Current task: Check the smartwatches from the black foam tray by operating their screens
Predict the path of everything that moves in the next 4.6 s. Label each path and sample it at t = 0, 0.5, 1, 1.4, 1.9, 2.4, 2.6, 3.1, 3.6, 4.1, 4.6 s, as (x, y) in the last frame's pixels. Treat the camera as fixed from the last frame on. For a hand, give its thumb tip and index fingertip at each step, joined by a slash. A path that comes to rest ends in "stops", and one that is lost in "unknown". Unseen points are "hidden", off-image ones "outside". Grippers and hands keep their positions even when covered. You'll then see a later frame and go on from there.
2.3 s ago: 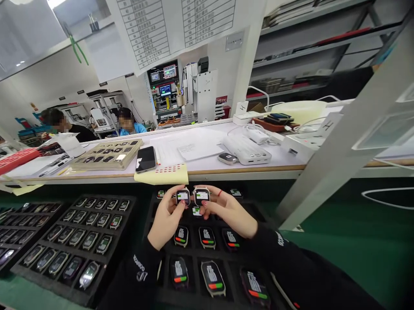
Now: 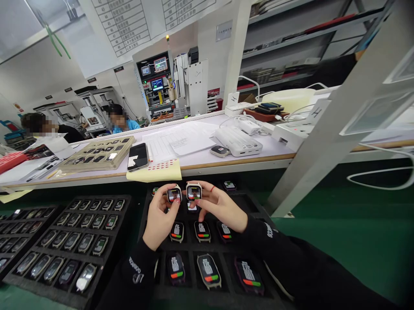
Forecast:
silver-cased smartwatch: (174, 195) (175, 195) (175, 196) (174, 197) (153, 200) hidden hidden hidden hidden hidden hidden
silver-cased smartwatch: (193, 192) (193, 193) (193, 193) (192, 195) (227, 197) (239, 207) stops
silver-cased smartwatch: (173, 210) (173, 210) (173, 210) (173, 210) (173, 210) (173, 210) (173, 210) (173, 210) (173, 210) (179, 199) (178, 196)
purple-cased smartwatch: (216, 207) (216, 207) (216, 207) (216, 207) (216, 207) (216, 207) (216, 207) (216, 207) (216, 207) (216, 207) (195, 195)
left hand: (179, 198)/(174, 186) (179, 198)/(176, 187) (179, 198)/(176, 188) (178, 198)/(176, 190) (152, 192)/(157, 193) unknown
right hand: (193, 200)/(188, 183) (190, 202)/(186, 184) (194, 195)/(188, 185) (191, 203)/(187, 186) (224, 187)/(216, 188) (234, 192)/(231, 195) (225, 190)/(222, 197) (214, 192)/(214, 200) unknown

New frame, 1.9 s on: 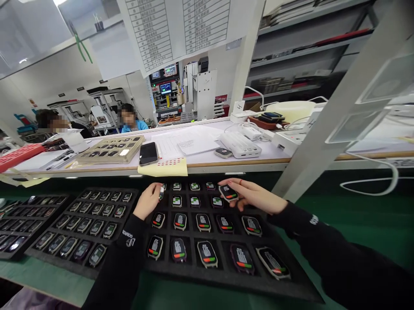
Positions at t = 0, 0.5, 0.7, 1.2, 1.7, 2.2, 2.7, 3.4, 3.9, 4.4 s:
silver-cased smartwatch: (228, 192) (239, 202) stops
silver-cased smartwatch: (177, 201) (177, 201) (177, 201) (177, 201) (177, 201) (184, 193) (184, 188) (185, 196) stops
purple-cased smartwatch: (217, 201) (217, 201) (217, 201) (217, 201) (217, 201) (217, 201) (200, 188) (200, 192) stops
right hand: (226, 183)/(219, 184) (235, 189)/(232, 193) (227, 187)/(224, 194) (217, 189)/(216, 197) unknown

